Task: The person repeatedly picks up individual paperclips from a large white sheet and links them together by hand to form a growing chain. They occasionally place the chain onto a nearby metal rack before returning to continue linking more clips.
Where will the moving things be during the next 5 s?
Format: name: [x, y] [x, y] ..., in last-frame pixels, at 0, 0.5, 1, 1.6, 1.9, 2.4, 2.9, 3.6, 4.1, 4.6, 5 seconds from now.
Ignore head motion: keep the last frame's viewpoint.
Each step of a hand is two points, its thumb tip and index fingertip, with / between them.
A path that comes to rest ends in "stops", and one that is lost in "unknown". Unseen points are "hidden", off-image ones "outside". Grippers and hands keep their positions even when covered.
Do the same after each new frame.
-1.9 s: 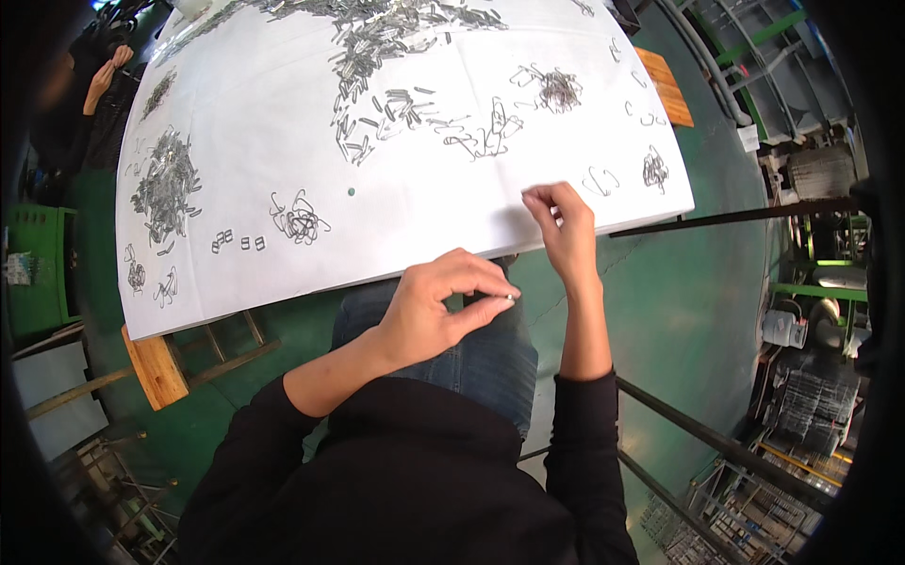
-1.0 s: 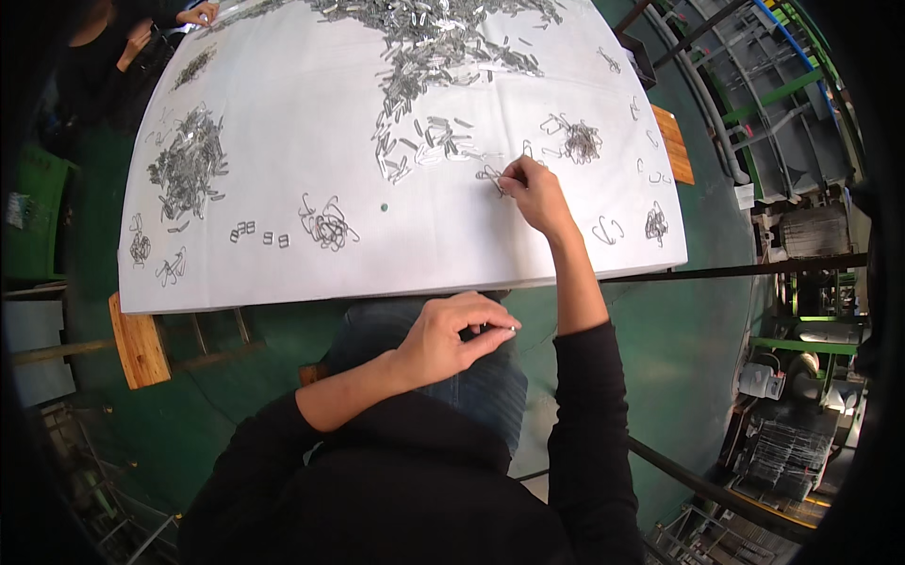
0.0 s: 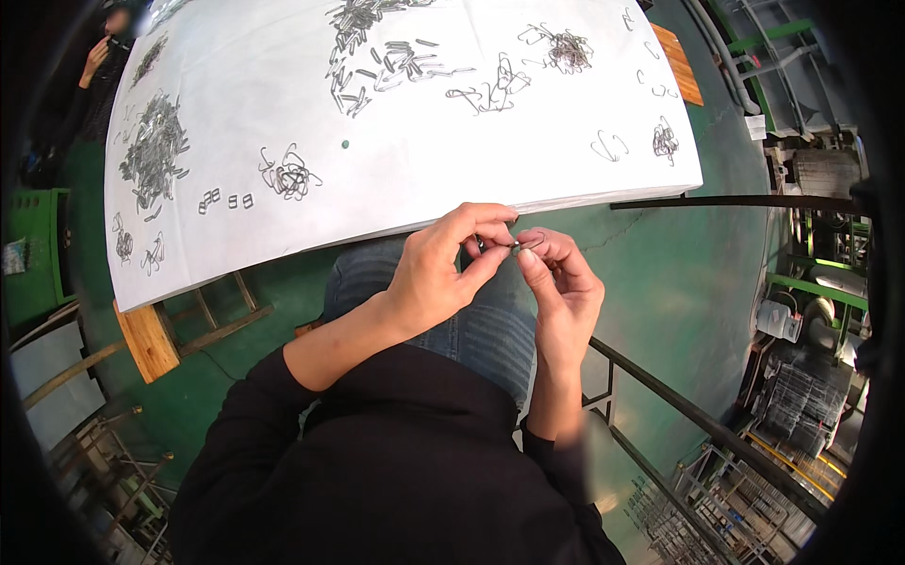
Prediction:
long chain of linked metal clips: [489, 247] [498, 243] [490, 249] [489, 237] [485, 247] [476, 247] [475, 241] [482, 246] [485, 237] [486, 229] [466, 232]
wire hook clip: hidden hidden hidden hidden hidden [529, 122] [526, 241] [538, 248] [511, 229] hidden hidden
flat metal clip: hidden hidden [511, 153] [519, 230] [514, 243] [509, 244] [505, 233] hidden hidden hidden hidden
flat metal clip: hidden hidden hidden hidden hidden hidden hidden hidden [490, 163] [516, 210] [505, 234]
left hand: [499, 250]/[510, 214] [468, 84]/[471, 75] [498, 154]/[501, 146] [502, 237]/[512, 226] [500, 253]/[507, 239] [496, 252]/[502, 239] [493, 244]/[502, 217] [426, 81]/[422, 78] [482, 167]/[484, 155] [504, 216]/[510, 203] [491, 243]/[498, 228]
right hand: [524, 253]/[527, 251] [535, 260]/[539, 259] [513, 254]/[521, 254] [514, 243]/[527, 227] [548, 77]/[547, 79] [530, 125]/[531, 123] [525, 249]/[531, 242] [527, 253]/[538, 253] [504, 238]/[516, 236] [496, 236]/[509, 231] [508, 126]/[507, 123]

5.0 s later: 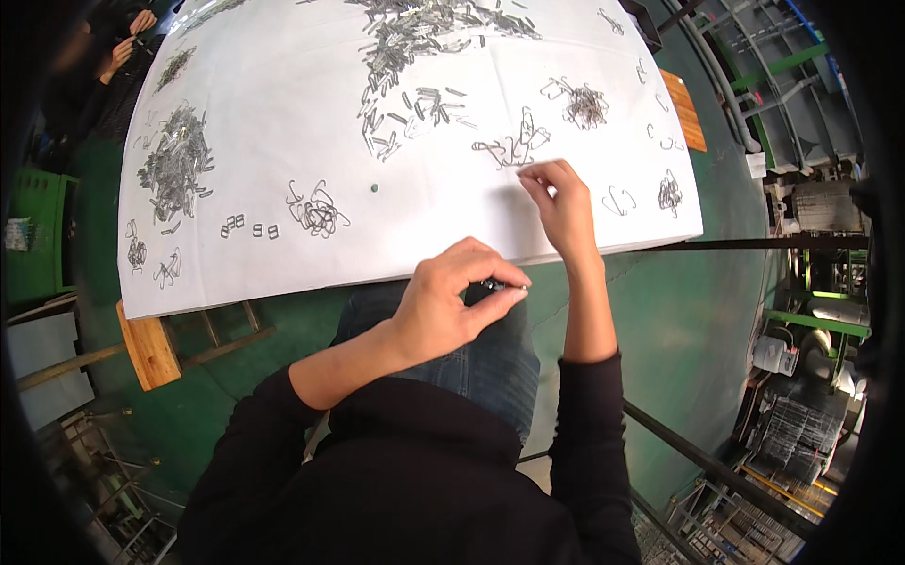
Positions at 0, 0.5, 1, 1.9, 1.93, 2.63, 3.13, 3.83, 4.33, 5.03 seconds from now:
long chain of linked metal clips: [489, 284] [488, 302] [491, 293] [491, 306] [493, 307] [506, 285] [489, 290] [475, 296] [490, 291] [504, 303]
wire hook clip: hidden [500, 148] [552, 241] [543, 307] [543, 308] [522, 275] hidden hidden hidden hidden
wire hook clip: hidden hidden hidden hidden hidden [498, 156] [490, 147] [531, 312] [530, 310] [551, 318]
flat metal clip: [525, 288] [520, 306] [519, 289] hidden hidden hidden hidden hidden hidden hidden
flat metal clip: hidden hidden hidden hidden hidden [530, 260] [520, 285] [516, 285] hidden hidden
left hand: [511, 295]/[519, 283] [512, 312]/[516, 301] [508, 296]/[518, 284] [419, 136]/[415, 133] [420, 137]/[416, 134] [518, 268]/[519, 262] [509, 293]/[516, 283] [503, 292]/[505, 283] [466, 225]/[467, 213] [406, 120]/[410, 115]
right hand: [527, 180]/[527, 176] [512, 156]/[511, 149] [552, 256]/[549, 253] [535, 315]/[540, 316] [534, 316]/[539, 317] [513, 287]/[523, 287] [500, 148]/[506, 149] [535, 300]/[534, 292] [540, 293]/[541, 293] [533, 305]/[536, 303]

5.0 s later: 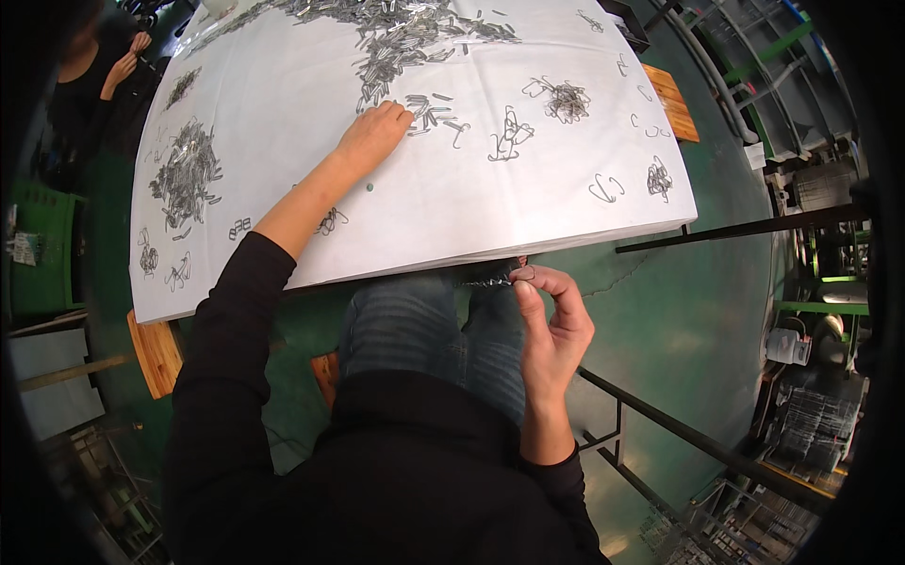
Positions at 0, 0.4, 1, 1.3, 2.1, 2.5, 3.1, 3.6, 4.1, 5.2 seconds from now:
long chain of linked metal clips: [491, 282] [488, 280] [482, 257] [475, 274] [467, 272] [474, 273] [479, 284] [483, 273] [480, 273] [469, 276]
wire hook clip: hidden hidden hidden [508, 151] [524, 166] [540, 254] [528, 264] [522, 278] [505, 267] hidden
wire hook clip: hidden hidden hidden hidden hidden [503, 162] [503, 162] [503, 162] [503, 162] [525, 194]
flat metal clip: hidden [502, 217] [509, 256] [506, 270] [504, 261] [509, 263] hidden hidden hidden hidden
flat metal clip: hidden hidden hidden hidden hidden hidden hidden hidden [512, 230] [518, 264]
left hand: [399, 127]/[402, 123] [491, 224]/[496, 215] [491, 263]/[500, 251] [494, 278]/[501, 269] [494, 270]/[497, 260] [498, 275]/[502, 263] [501, 282]/[508, 269] [421, 134]/[415, 128] [503, 240]/[505, 231] [506, 273]/[509, 263]
right hand: [519, 283]/[522, 281] [508, 276]/[512, 275] [525, 242]/[530, 233] [512, 151]/[522, 156] [525, 161]/[537, 145] [544, 256]/[572, 233] [535, 271]/[570, 270] [528, 285]/[560, 289] [509, 275]/[539, 280] [532, 196]/[535, 198]

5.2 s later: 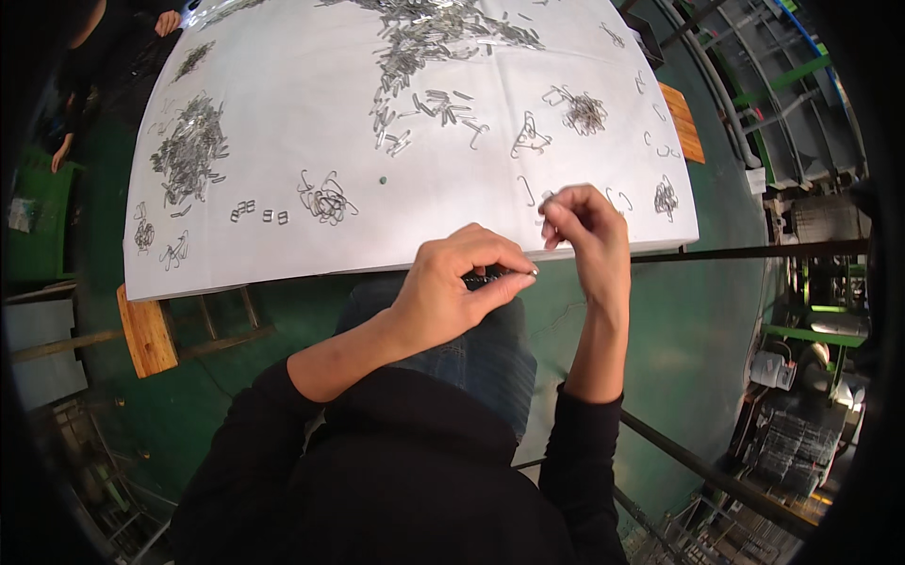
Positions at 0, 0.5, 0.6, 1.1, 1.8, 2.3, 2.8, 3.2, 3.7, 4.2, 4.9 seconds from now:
long chain of linked metal clips: [484, 280] [487, 269] [487, 273] [523, 272] [494, 290] [493, 271] [515, 311] [536, 300] [536, 264] [528, 252] [668, 391]
wire hook clip: [546, 203] [549, 275] [545, 268] [562, 260] [570, 297] hidden hidden hidden hidden hidden hidden
wire hook clip: [477, 137] [477, 137] [477, 137] [477, 137] [477, 137] [477, 137] [477, 137] [520, 170] [613, 254] [618, 309] hidden
flat metal clip: hidden hidden hidden hidden [483, 131] [574, 281] [555, 300] [565, 310] [568, 301] [583, 286] hidden
left hand: [520, 280]/[525, 271] [516, 274]/[526, 263] [515, 272]/[528, 258] [414, 112]/[417, 105] [468, 141]/[471, 130] [555, 287]/[562, 277] [537, 306]/[546, 293] [552, 319]/[558, 305] [552, 312]/[556, 297] [566, 290]/[582, 273] [587, 242]/[605, 219]
right hand: [549, 205]/[551, 207] [556, 273]/[554, 267] [554, 270]/[554, 264] [555, 271]/[565, 266] [552, 299]/[562, 298] [546, 296]/[559, 297] [504, 170]/[508, 170] [484, 151]/[490, 149] [620, 252]/[613, 253] [617, 302]/[616, 291] unknown

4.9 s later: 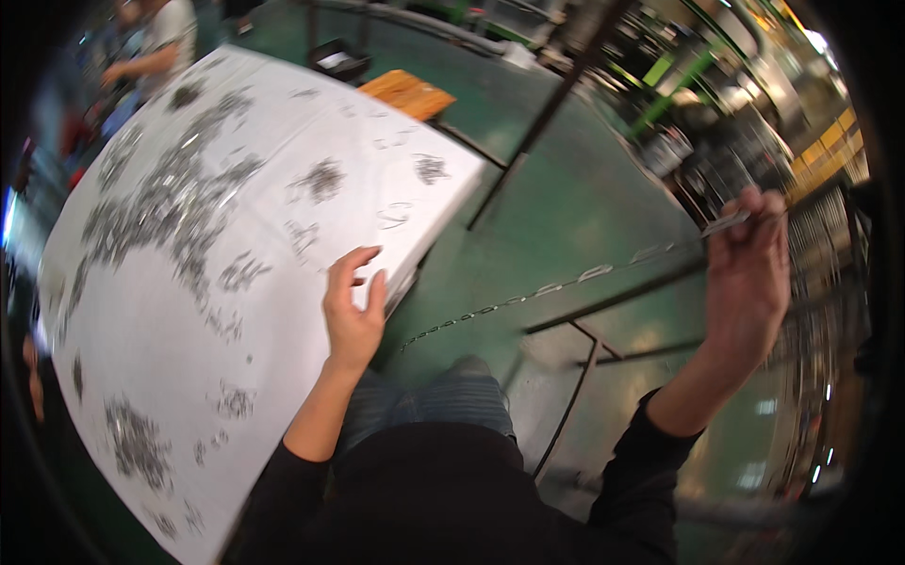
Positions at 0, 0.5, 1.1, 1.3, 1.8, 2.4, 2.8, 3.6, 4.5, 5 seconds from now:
long chain of linked metal clips: [552, 288] [683, 353] [764, 398] [772, 393] [790, 369] [751, 374] [751, 374] [740, 375] hidden hidden
wire hook clip: [733, 220] [829, 329] [848, 365] [853, 368] [866, 339] hidden hidden hidden hidden hidden
left hand: [381, 275]/[375, 250] [378, 283]/[394, 259] [354, 281]/[371, 263] [348, 281]/[363, 264] [344, 280]/[363, 259] [332, 277]/[348, 262] [334, 272]/[350, 257] [326, 277]/[348, 257] [349, 283]/[366, 259] [537, 320]/[547, 286]

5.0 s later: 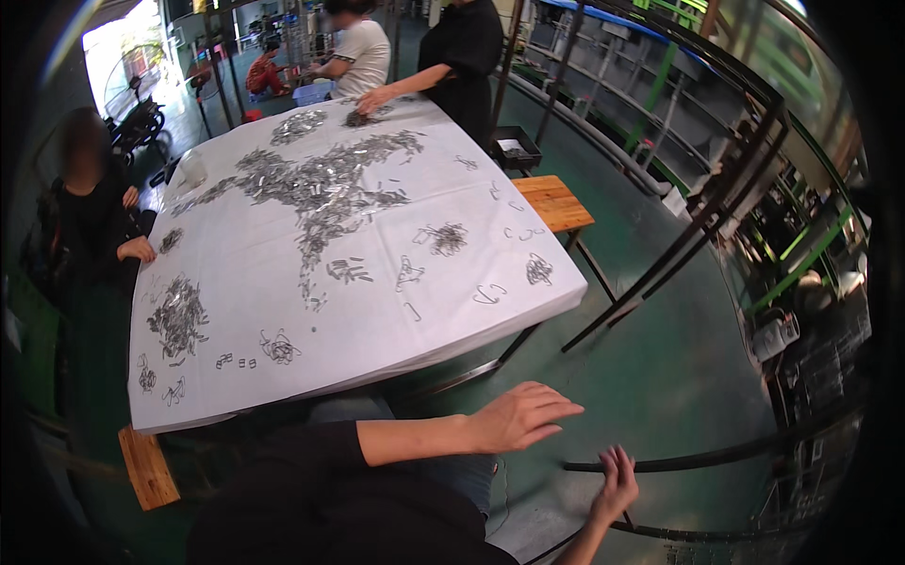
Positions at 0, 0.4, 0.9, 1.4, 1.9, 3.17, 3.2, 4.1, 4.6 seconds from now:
short chain of metal clips: hidden hidden [395, 298] [386, 278] [367, 255] [309, 265] [309, 262] [322, 292] [344, 300]
wire hook clip: hidden hidden hidden hidden hidden hidden hidden [387, 292] [368, 276]
left hand: [554, 430]/[577, 403] [447, 337]/[447, 313] [356, 251]/[357, 244] [365, 266]/[363, 262] [360, 232]/[366, 233] [304, 267]/[306, 261] [304, 267]/[305, 261] [319, 300]/[319, 294] [340, 309]/[341, 300]
right hand: [609, 463]/[611, 452] [456, 323]/[448, 305] [396, 298]/[405, 262] [384, 287]/[398, 250] [368, 267]/[385, 258] [398, 295]/[405, 294] [394, 295]/[402, 295] [391, 294]/[397, 290] [368, 280]/[370, 282]

